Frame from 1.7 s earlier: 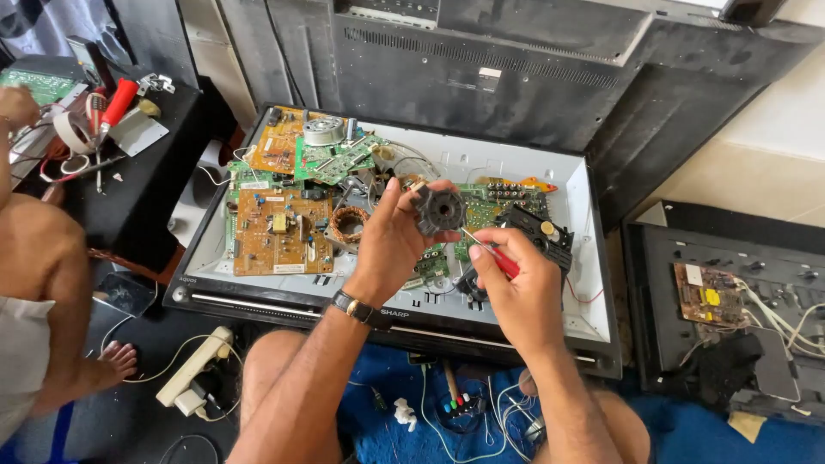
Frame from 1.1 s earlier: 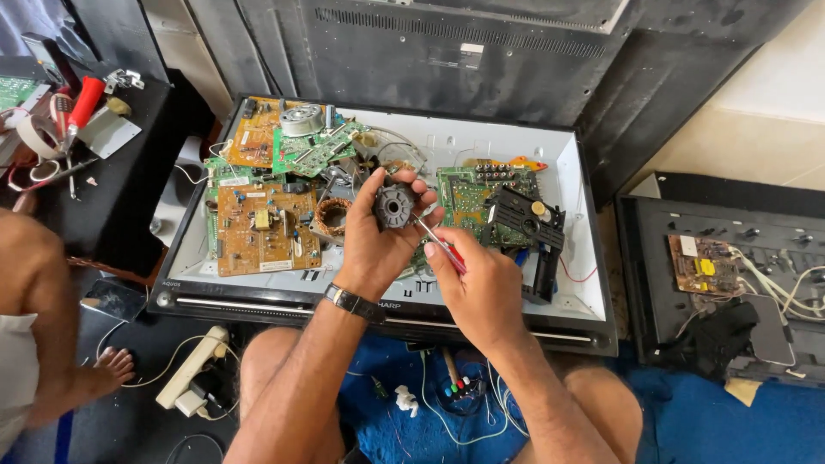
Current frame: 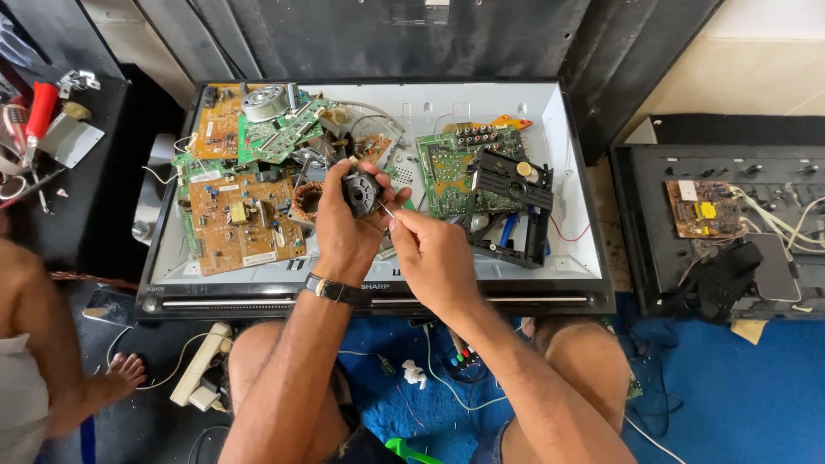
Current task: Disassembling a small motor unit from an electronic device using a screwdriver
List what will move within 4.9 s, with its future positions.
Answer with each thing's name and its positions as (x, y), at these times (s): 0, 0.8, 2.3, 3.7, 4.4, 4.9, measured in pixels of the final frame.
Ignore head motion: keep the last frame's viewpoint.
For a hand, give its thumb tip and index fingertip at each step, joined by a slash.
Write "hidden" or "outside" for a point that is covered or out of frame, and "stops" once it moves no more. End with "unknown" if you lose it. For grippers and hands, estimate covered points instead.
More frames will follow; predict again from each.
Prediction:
right hand: (400, 224)/(382, 221) (398, 230)/(392, 221) (380, 225)/(372, 226) (413, 198)/(406, 199) (394, 213)/(424, 247) (392, 209)/(410, 231)

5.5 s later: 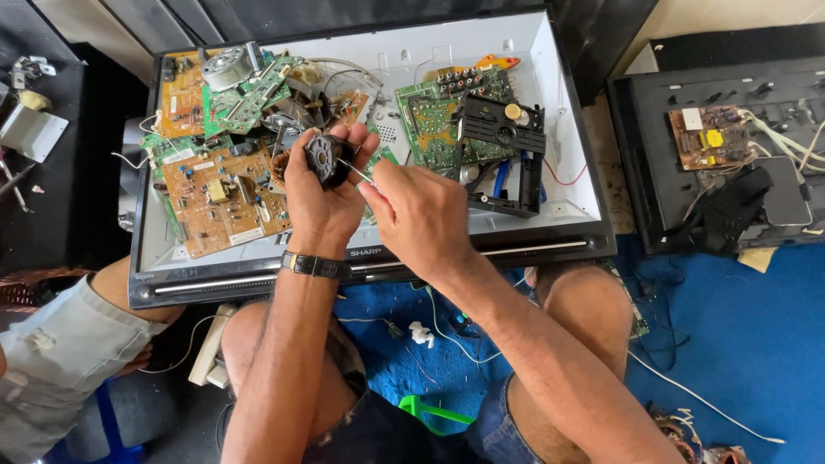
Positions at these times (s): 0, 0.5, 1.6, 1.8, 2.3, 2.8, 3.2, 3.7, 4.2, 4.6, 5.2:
red-handled screwdriver: (369, 182) (362, 174) (385, 176) (373, 182) (385, 177) (379, 183) (376, 178) (381, 183) (374, 187) (385, 180) (368, 177)
right hand: (363, 180)/(384, 199) (371, 168)/(380, 215) (369, 167)/(386, 195) (360, 181)/(379, 192) (369, 169)/(381, 183) (358, 169)/(374, 172) (367, 175)/(384, 189) (365, 168)/(393, 212) (356, 183)/(371, 182) (365, 169)/(395, 200) (372, 158)/(387, 195)

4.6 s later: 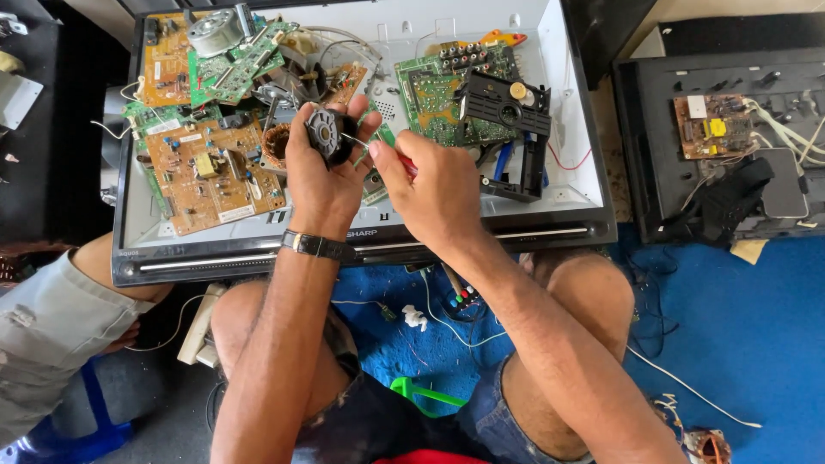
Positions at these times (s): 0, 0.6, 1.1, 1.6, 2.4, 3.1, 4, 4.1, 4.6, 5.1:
red-handled screwdriver: (394, 156) (378, 152) (383, 157) (380, 154) (389, 146) (376, 166) (386, 178) (386, 177) (405, 145) (453, 106)
round black motor housing: (329, 134) (324, 133) (323, 136) (313, 133) (309, 129) (287, 117) (273, 116) (270, 117) (267, 115) (374, 142)
yellowish round cap: hidden hidden hidden hidden (317, 124) (294, 112) (280, 109) (276, 111) (271, 108) (310, 120)
left hand: (303, 104)/(333, 106) (293, 104)/(326, 104) (298, 106)/(329, 104) (287, 105)/(318, 101) (282, 106)/(312, 99) (256, 106)/(283, 84) (239, 99)/(259, 82) (235, 98)/(255, 83) (243, 99)/(251, 83) (355, 99)/(390, 107)
right hand: (373, 142)/(403, 177) (384, 131)/(397, 172) (359, 148)/(373, 158) (364, 148)/(371, 134) (382, 141)/(384, 120) (367, 172)/(370, 161) (368, 175)/(375, 172) (368, 178)/(374, 174) (402, 148)/(394, 135) (423, 120)/(421, 108)

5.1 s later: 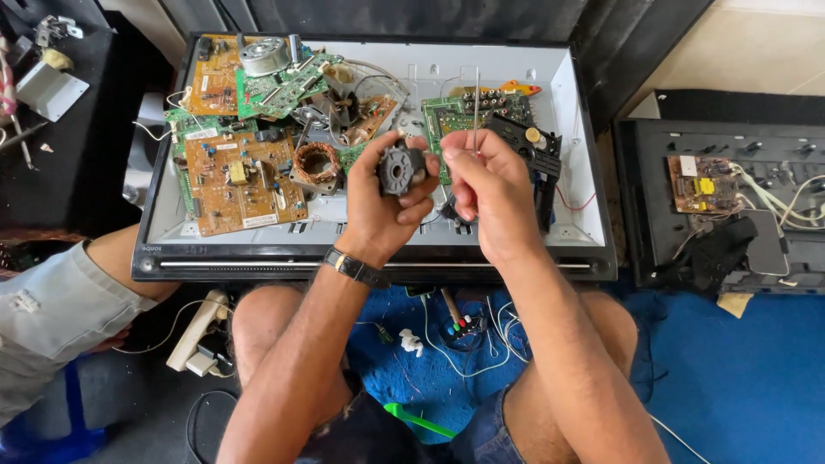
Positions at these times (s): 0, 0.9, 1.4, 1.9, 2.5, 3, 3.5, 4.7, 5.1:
red-handled screwdriver: (476, 144) (437, 172) (429, 177) (473, 166) (470, 160) (507, 141) hidden (493, 166) (497, 160)
round black motor housing: (400, 169) (387, 161) (393, 167) (401, 166) (425, 154) (446, 136) (437, 169) (448, 211) (448, 211)
yellowish round cap: (341, 144) (400, 169) (405, 175) (427, 163) (438, 155) (442, 160) (444, 165) (474, 149) (470, 150)
small rotor with white shaft: hidden hidden hidden hidden hidden (416, 146) (396, 140) (446, 150) (452, 152)
left hand: (388, 130)/(418, 140) (368, 132)/(396, 134) (378, 142)/(408, 145) (388, 142)/(411, 149) (410, 145)/(429, 159) (394, 135)/(408, 143) (380, 132)/(400, 137) (425, 143)/(445, 142) (430, 146)/(447, 146)
right hand: (448, 154)/(446, 144) (408, 187)/(406, 158) (424, 179)/(409, 161) (430, 164)/(437, 158) (444, 156)/(447, 146) (459, 141)/(468, 137) (447, 168)/(450, 159) (472, 149)/(454, 154) (475, 147)/(462, 155)

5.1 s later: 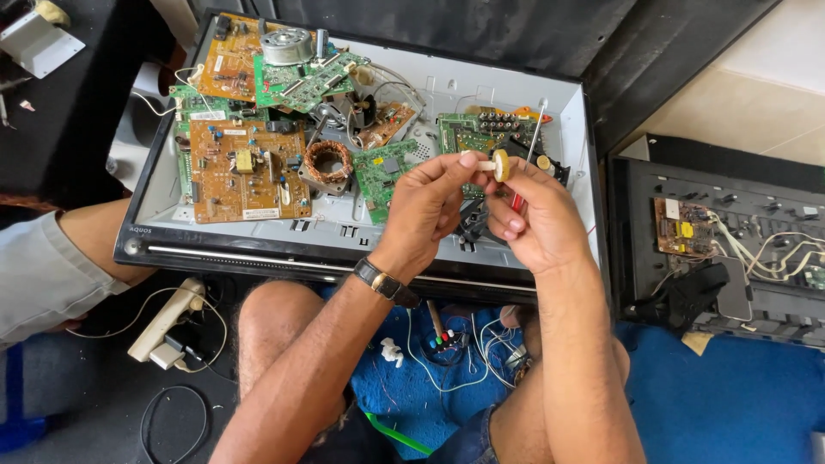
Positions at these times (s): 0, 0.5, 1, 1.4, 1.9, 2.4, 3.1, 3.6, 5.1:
red-handled screwdriver: (525, 178) (532, 170) (519, 171) (512, 178) (481, 185) (519, 185) (486, 203) (508, 188) (499, 172)
yellowish round cap: (500, 165) (492, 166) (479, 167) (479, 162) (467, 162) (431, 134) (445, 141) (470, 165) (470, 170)
left hand: (465, 156)/(477, 158) (465, 158)/(479, 158) (457, 161)/(472, 169) (453, 158)/(466, 165) (451, 156)/(465, 149) (415, 133)/(437, 142) (425, 137)/(448, 136) (449, 154)/(467, 149) (450, 157)/(466, 159)
right hand: (505, 162)/(490, 169) (509, 155)/(498, 165) (492, 158)/(486, 161) (472, 170)/(486, 143) (461, 171)/(478, 149) (468, 183)/(483, 174) (450, 195)/(453, 190) (482, 171)/(485, 163) (483, 163)/(484, 186)

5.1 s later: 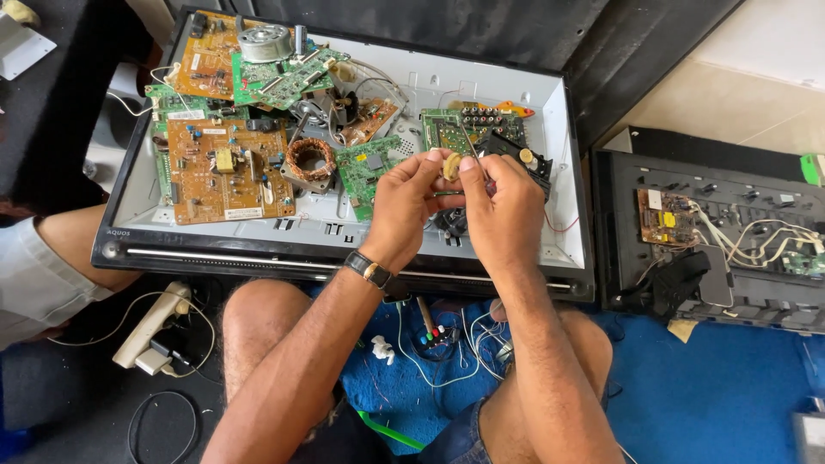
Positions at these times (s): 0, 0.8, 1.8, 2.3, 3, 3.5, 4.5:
red-handled screwdriver: (481, 168) (477, 173) (463, 153) (492, 180) (452, 203) (451, 198) (443, 200)
yellowish round cap: (452, 166) (457, 167) (453, 164) (423, 151) (396, 151) stops
left hand: (433, 154)/(449, 155) (435, 155)/(450, 157) (436, 150)/(452, 150) (409, 131)/(425, 138) (374, 127)/(395, 136) (379, 129)/(399, 138) (378, 123)/(397, 132)
right hand: (465, 159)/(467, 182) (464, 170)/(470, 170) (472, 158)/(467, 179) (475, 180)/(487, 159) (438, 194)/(435, 189) (438, 188)/(435, 182) (432, 195)/(438, 189)

